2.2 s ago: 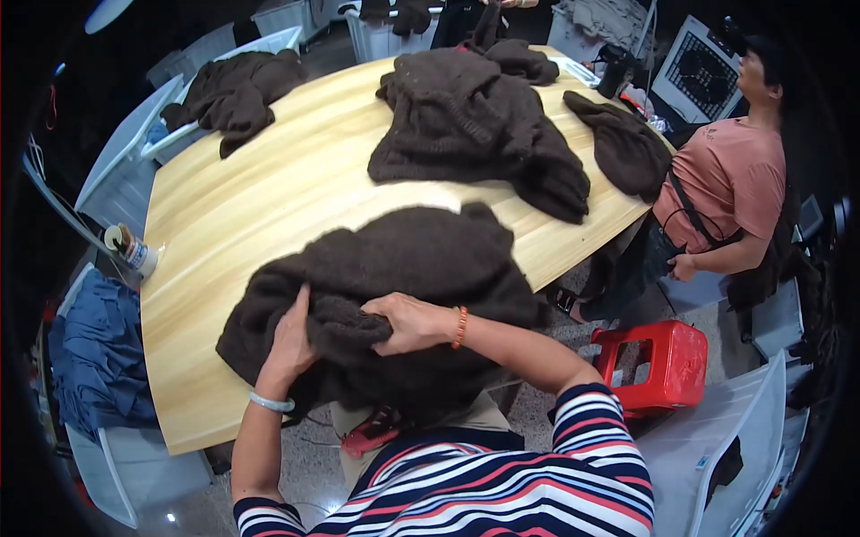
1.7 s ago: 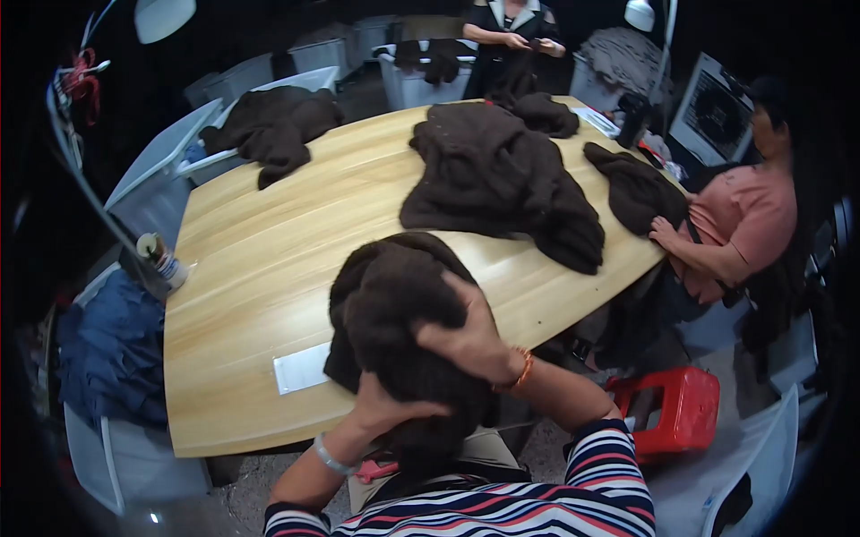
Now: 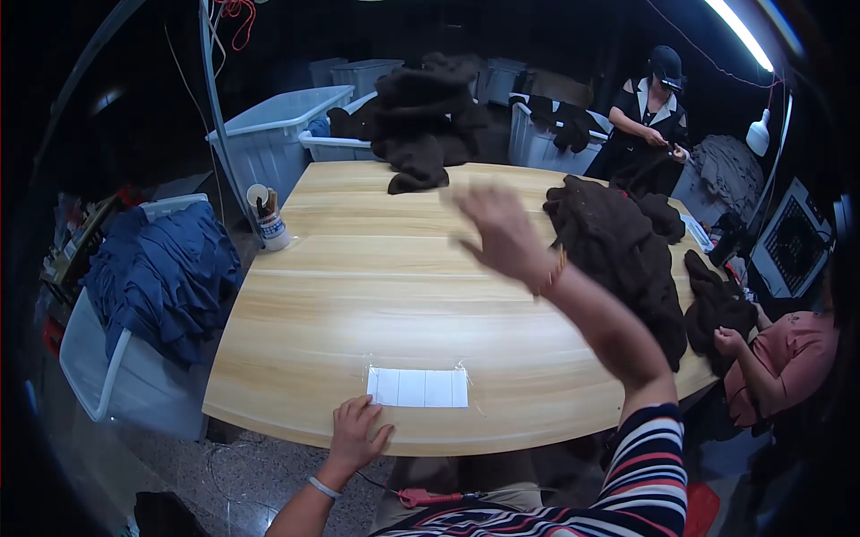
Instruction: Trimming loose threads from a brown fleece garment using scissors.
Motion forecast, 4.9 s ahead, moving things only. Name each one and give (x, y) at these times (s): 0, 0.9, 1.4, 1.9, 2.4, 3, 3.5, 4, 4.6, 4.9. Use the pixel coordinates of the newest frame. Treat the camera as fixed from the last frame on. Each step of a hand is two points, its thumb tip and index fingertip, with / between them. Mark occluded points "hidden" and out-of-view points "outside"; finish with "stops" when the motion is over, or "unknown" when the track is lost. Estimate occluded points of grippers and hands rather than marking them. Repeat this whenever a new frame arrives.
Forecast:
red-handled scissors: (422, 497) (493, 492) (634, 462) (628, 447) (596, 415) (607, 426) (612, 429) (619, 412) (596, 379) (592, 344)
brown fleece garment: (652, 309) (652, 309) (669, 331) (630, 351) (447, 365) (582, 332) (582, 332) (582, 332) hidden hidden
brown fleece garment with buttons: (602, 242) (602, 242) (602, 242) (602, 242) (602, 242) (589, 252) (608, 237) (586, 291) (514, 338) (511, 333)
left hand: (391, 428)/(381, 408) (477, 366)/(487, 340) (647, 372)/(682, 337) (551, 393)/(571, 381) (326, 351)/(324, 347) (548, 333)/(568, 276) (558, 245)/(571, 240) (455, 248)/(493, 231) (520, 331)/(519, 287) (516, 362)/(523, 320)
right hand: (464, 239)/(455, 199) (516, 515)/(517, 509) (613, 486)/(609, 495) (615, 473)/(614, 482) (590, 446)/(591, 445) (599, 455)/(599, 453) (602, 458)/(601, 456) (607, 445)/(606, 442) (602, 400)/(611, 393) (610, 368)/(604, 343)

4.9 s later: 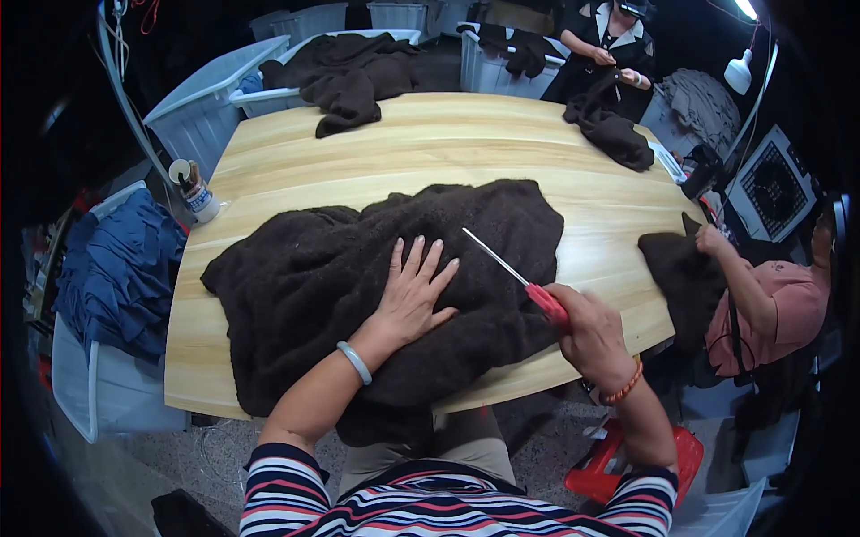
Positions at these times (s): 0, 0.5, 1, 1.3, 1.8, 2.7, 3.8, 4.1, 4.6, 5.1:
red-handled scissors: (532, 290) (465, 292) (485, 280) (444, 337) (438, 358) (479, 288) (496, 289) (509, 284) (529, 289) (544, 306)
brown fleece garment with buttons: (430, 282) (430, 282) (430, 282) (430, 282) (430, 282) (412, 287) (373, 308) (370, 322) (384, 321) (453, 323)
left hand: (453, 309)/(455, 261) (452, 312)/(454, 267) (454, 312)/(452, 267) (425, 301)/(421, 261) (349, 293)/(352, 266) (389, 227)/(387, 225) (492, 421)/(501, 406) (252, 246)/(242, 253) (285, 222)/(282, 207) (456, 327)/(471, 298)
right hand: (559, 317)/(550, 288) (498, 313)/(507, 299) (509, 302)/(521, 289) (476, 364)/(478, 342) (474, 380)/(477, 357) (507, 315)/(521, 303) (510, 319)/(506, 301) (516, 316)/(513, 299) (533, 322)/(531, 302) (554, 337)/(553, 316)

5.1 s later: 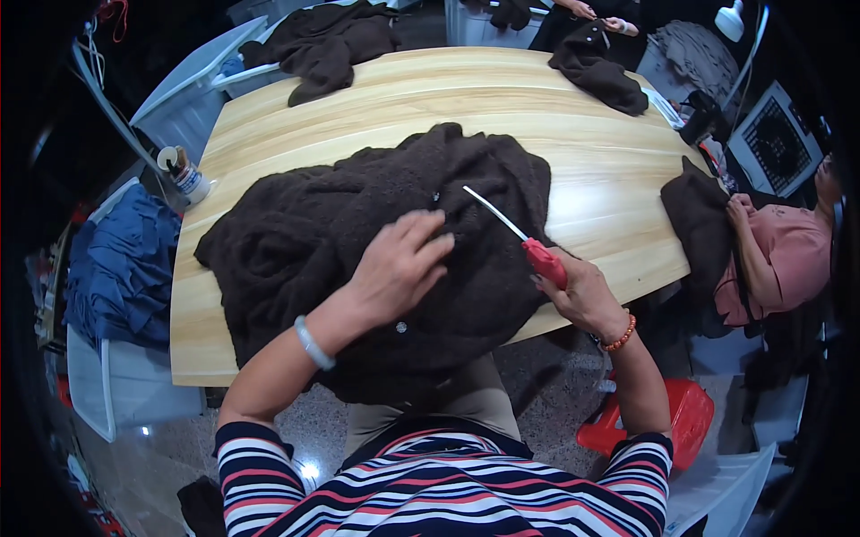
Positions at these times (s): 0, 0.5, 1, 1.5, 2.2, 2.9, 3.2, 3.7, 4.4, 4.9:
red-handled scissors: (529, 246) (492, 274) (486, 289) (484, 324) (497, 301) (502, 275) (505, 263) (485, 269) (487, 294) (492, 303)
left hand: (438, 272)/(449, 239) (412, 206)/(414, 197) (412, 221)/(422, 211) (394, 281)/(398, 272) (410, 245)/(411, 235) (423, 216)/(416, 204) (414, 222)/(413, 218) (404, 231)/(403, 222) (399, 246)/(399, 243) (391, 283)/(391, 270)
right hand: (542, 278)/(540, 256) (520, 300)/(530, 284) (515, 314)/(527, 298) (515, 347)/(524, 329) (521, 329)/(524, 310) (523, 305)/(531, 290) (524, 294)/(537, 282) (512, 300)/(524, 285) (514, 318)/(525, 304) (516, 329)/(521, 312)

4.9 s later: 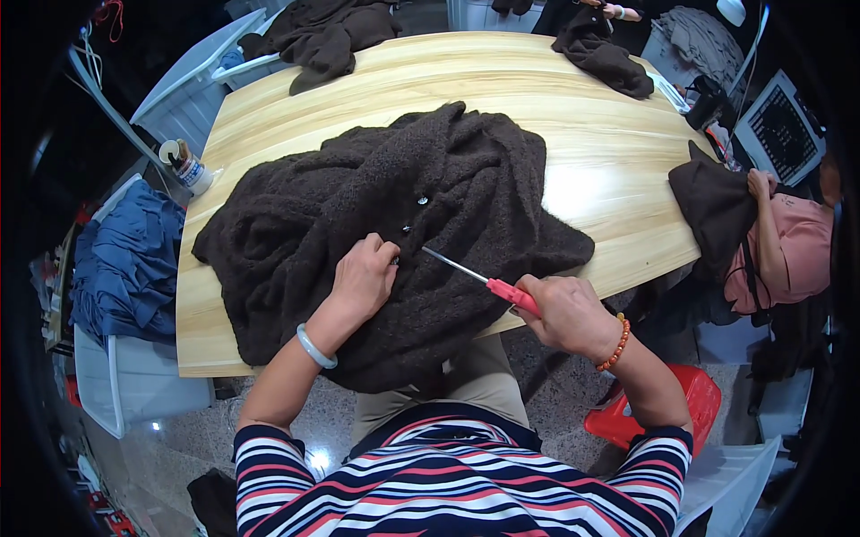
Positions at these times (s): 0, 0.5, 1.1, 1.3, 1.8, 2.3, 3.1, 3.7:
red-handled scissors: (494, 285) (481, 306) (509, 329) (513, 315) (463, 392) (471, 352) (481, 292) (494, 261)
brown fleece garment with buttons: (423, 248) (425, 248) (423, 228) (410, 226) (404, 252) (569, 163) (627, 151) (627, 151)
brown fleece garment: hidden hidden hidden hidden hidden (321, 260) (342, 251) (323, 249)
left hand: (393, 266)/(393, 253) (388, 262)/(383, 254) (406, 305)/(405, 300) (389, 330)/(366, 306) (318, 368)/(306, 356) (501, 377)/(505, 368) (313, 373)/(309, 342) (268, 373)/(269, 358)
right hand: (519, 311)/(524, 293) (510, 326)/(516, 311) (536, 349)/(531, 332) (529, 342)/(522, 324) (491, 397)/(494, 381) (635, 188)/(639, 174) (494, 293)/(499, 286) (512, 266)/(505, 260)

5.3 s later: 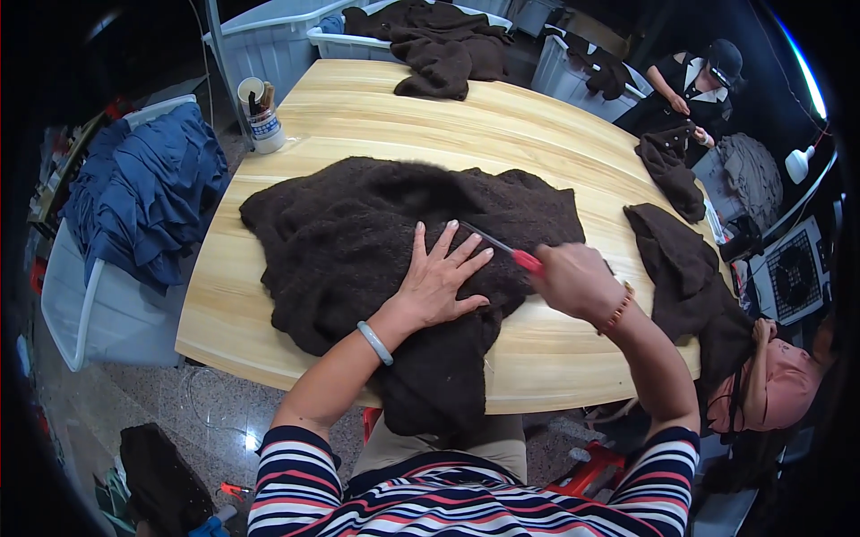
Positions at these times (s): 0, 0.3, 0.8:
red-handled scissors: (517, 256) (535, 295) (454, 305)
brown fleece garment: (403, 262) (422, 260) (422, 260)
left hand: (482, 301)/(487, 253) (461, 274)/(461, 232) (400, 279)/(402, 230)
right hand: (528, 276)/(543, 270) (543, 315)/(554, 304) (477, 321)/(496, 309)

